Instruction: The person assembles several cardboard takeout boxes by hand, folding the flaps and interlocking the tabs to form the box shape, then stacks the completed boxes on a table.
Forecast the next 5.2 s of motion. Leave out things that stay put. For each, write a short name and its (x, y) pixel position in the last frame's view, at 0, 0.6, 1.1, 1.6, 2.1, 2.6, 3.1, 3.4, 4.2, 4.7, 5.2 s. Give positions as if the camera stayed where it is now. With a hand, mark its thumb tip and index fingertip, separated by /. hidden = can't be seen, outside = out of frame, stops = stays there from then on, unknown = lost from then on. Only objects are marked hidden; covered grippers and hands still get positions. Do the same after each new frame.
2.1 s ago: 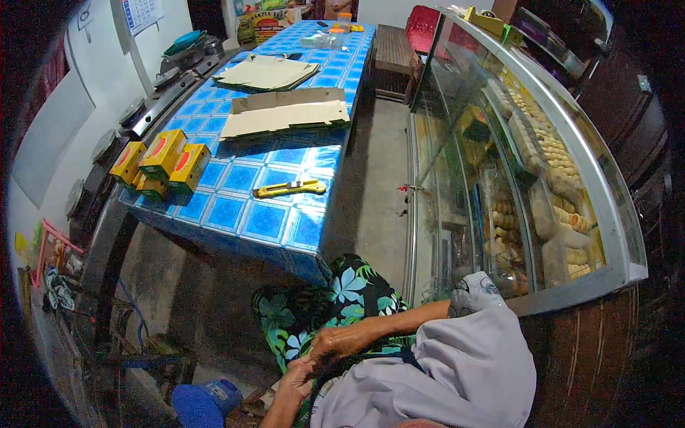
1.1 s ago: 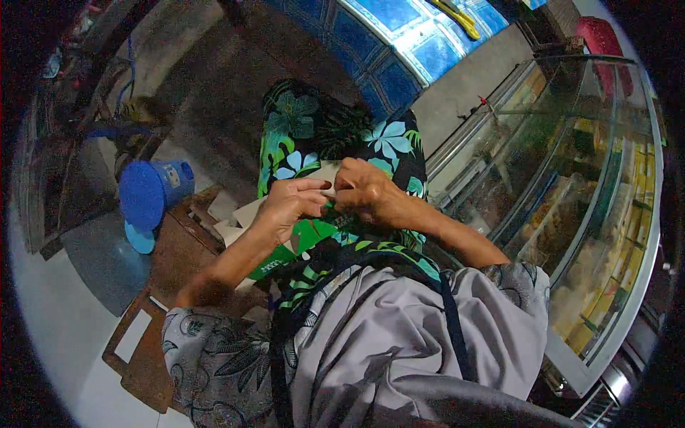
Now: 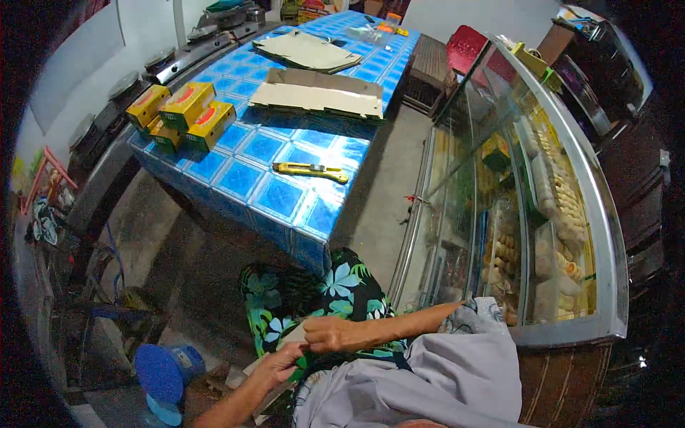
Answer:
green and yellow cardboard takeout box: (287, 348) (285, 349) (291, 360) (306, 346) (311, 341) (260, 306) (269, 315) (280, 313) (280, 339) stops
left hand: (310, 355)/(318, 345) (316, 360)/(321, 355) (295, 344)/(297, 347) (301, 344)/(306, 348) (308, 341)/(308, 342) (257, 313)/(259, 307) (287, 332)/(290, 327) (287, 344)/(288, 338) (288, 355)/(288, 350) (295, 359)/(291, 363) (302, 371)/(298, 358)
right hand: (323, 352)/(316, 346) (325, 354)/(319, 351) (309, 329)/(301, 322) (317, 328)/(298, 325) (320, 322)/(300, 318) (290, 338)/(281, 323) (292, 318)/(276, 306) (293, 312)/(286, 301) (311, 349)/(304, 345) (315, 354)/(308, 352) (319, 355)/(314, 350)

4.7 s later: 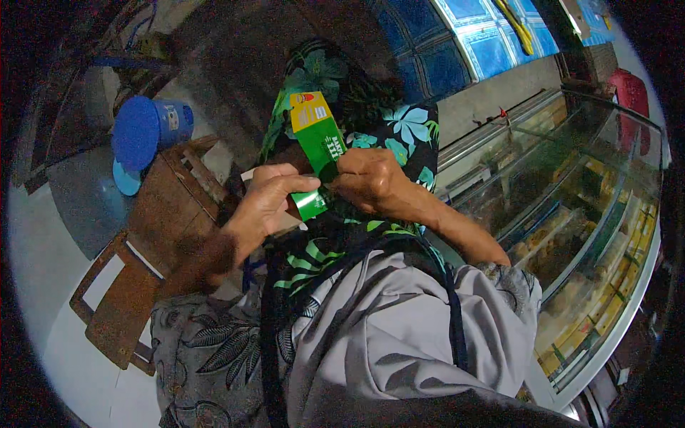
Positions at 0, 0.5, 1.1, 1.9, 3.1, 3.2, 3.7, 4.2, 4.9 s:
green and yellow cardboard takeout box: (315, 150) (308, 153) (322, 151) (319, 144) (338, 115) (340, 111) (339, 118) (344, 119) (347, 118)
left hand: (313, 182)/(305, 184) (314, 203)/(316, 180) (318, 197)/(310, 171) (314, 179)/(324, 173) (237, 391)/(285, 402) (215, 383)/(267, 408) (378, 262)/(427, 225) (391, 247)/(429, 212) (404, 198)/(430, 168)
right hand: (344, 191)/(340, 185) (349, 197)/(349, 188) (352, 198)/(344, 190) (347, 188)/(339, 180) (342, 158)/(323, 143) (341, 160)/(326, 145) (340, 156)/(337, 146) (352, 158)/(342, 145) (354, 160)/(342, 146)

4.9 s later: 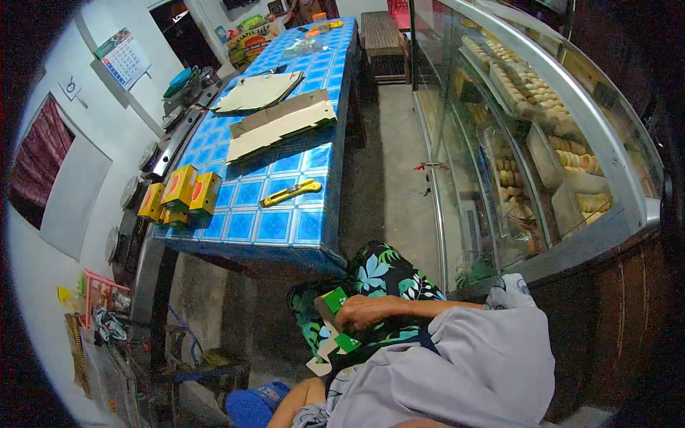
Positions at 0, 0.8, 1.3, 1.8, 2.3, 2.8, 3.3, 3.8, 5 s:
green and yellow cardboard takeout box: (330, 315) (328, 309) (329, 309) (332, 308) (330, 302) (337, 314) (333, 321) (335, 321) (301, 322)
left hand: (328, 331)/(333, 307) (491, 394)/(528, 380) (466, 363)/(481, 340) (504, 336)/(525, 321) (478, 336)/(475, 329) (427, 348)/(451, 297) (322, 401)/(351, 383) (290, 408)/(318, 411) (315, 325)/(319, 324)
right hand: (357, 326)/(345, 327) (360, 329)/(352, 327) (362, 326)/(356, 323) (363, 324)/(357, 321) (365, 327)/(360, 324) (364, 321)/(361, 318) (361, 320)/(356, 318) (362, 317)/(356, 315) (313, 307)/(302, 309)

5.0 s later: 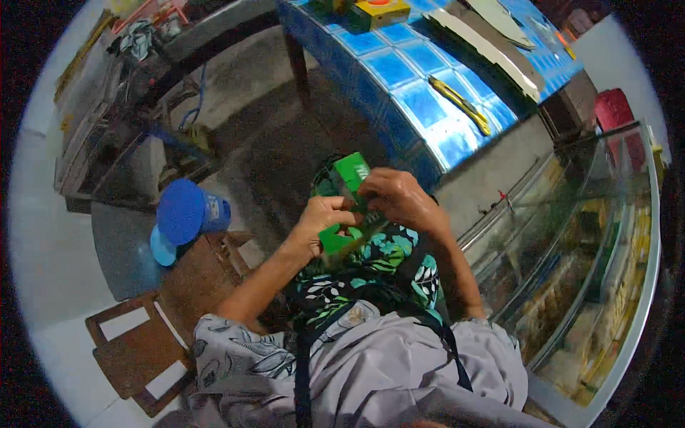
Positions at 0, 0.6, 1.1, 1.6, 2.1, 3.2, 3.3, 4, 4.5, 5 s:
green and yellow cardboard takeout box: (348, 198) (361, 184) (384, 171) (384, 205) (375, 207) (294, 220) (306, 221) (340, 212) (340, 203) (309, 214)
left hand: (357, 214)/(357, 215) (350, 186)/(354, 174) (366, 158)/(368, 163) (380, 195)/(382, 196) (374, 213)/(375, 209) (302, 235)/(297, 229) (306, 228)/(300, 228) (334, 213)/(332, 215) (334, 206)/(337, 205) (303, 223)/(299, 217)
right hand: (374, 200)/(366, 190) (366, 227)/(375, 208) (383, 222)/(397, 207) (352, 363)/(355, 363) (378, 372)/(378, 373) (346, 240)/(340, 224) (395, 245)/(399, 227) (411, 337)/(411, 337) (417, 333)/(419, 330) (352, 250)/(356, 229)

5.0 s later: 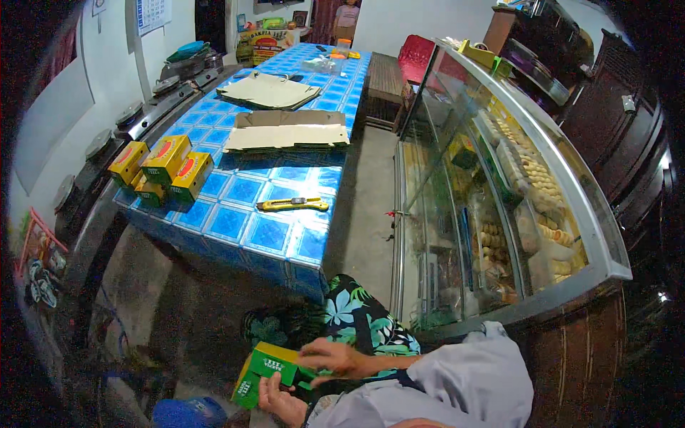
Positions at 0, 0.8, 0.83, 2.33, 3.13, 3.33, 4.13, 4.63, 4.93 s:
green and yellow cardboard takeout box: (268, 369) (272, 362) (271, 361) (262, 349) (270, 332) (270, 320) (273, 345) (279, 339) (273, 340)
left hand: (271, 377)/(265, 375) (282, 362)/(281, 356) (285, 361)/(283, 355) (298, 353)/(291, 342) (258, 333)/(255, 328) (295, 341)/(294, 332) (289, 345)/(288, 343) stops
right hand: (318, 369)/(305, 356) (299, 365)/(288, 353) (297, 365)/(288, 352) (288, 347)/(294, 331) (304, 324)/(306, 316) (306, 305)/(300, 296) (321, 353)/(310, 337) (322, 359)/(310, 337) (323, 362)/(306, 341)

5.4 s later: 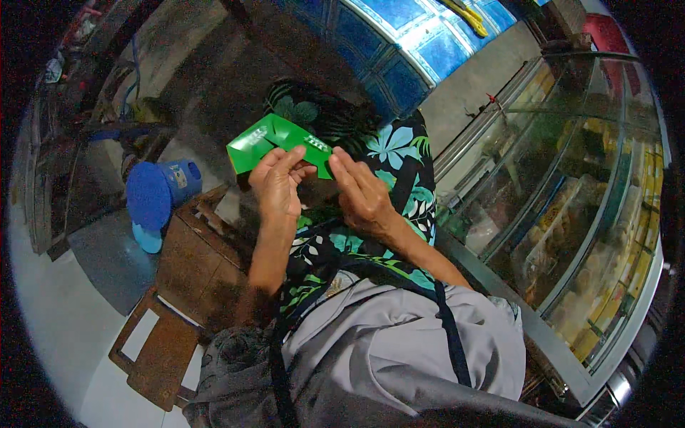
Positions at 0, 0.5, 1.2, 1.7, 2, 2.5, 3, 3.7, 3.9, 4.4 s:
green and yellow cardboard takeout box: (280, 146) (285, 149) (290, 167) (292, 173) (291, 181) (298, 178) (316, 154) (315, 159) (315, 162) (318, 165)
left hand: (301, 148)/(299, 147) (323, 165)/(322, 158) (333, 190)/(330, 182) (332, 200)/(328, 189) (339, 204)/(336, 195) (342, 218)/(340, 202) (339, 213)/(330, 179) (320, 161)/(316, 153) (328, 163)/(323, 159) (334, 167)/(328, 162)
right hand: (338, 191)/(337, 158) (343, 189)/(337, 166) (345, 189)/(346, 178) (345, 199)/(344, 187) (344, 201)/(345, 189) (343, 200)/(352, 196) (354, 167)/(359, 148) (346, 175)/(344, 151) (357, 171)/(346, 152) (358, 180)/(349, 160)

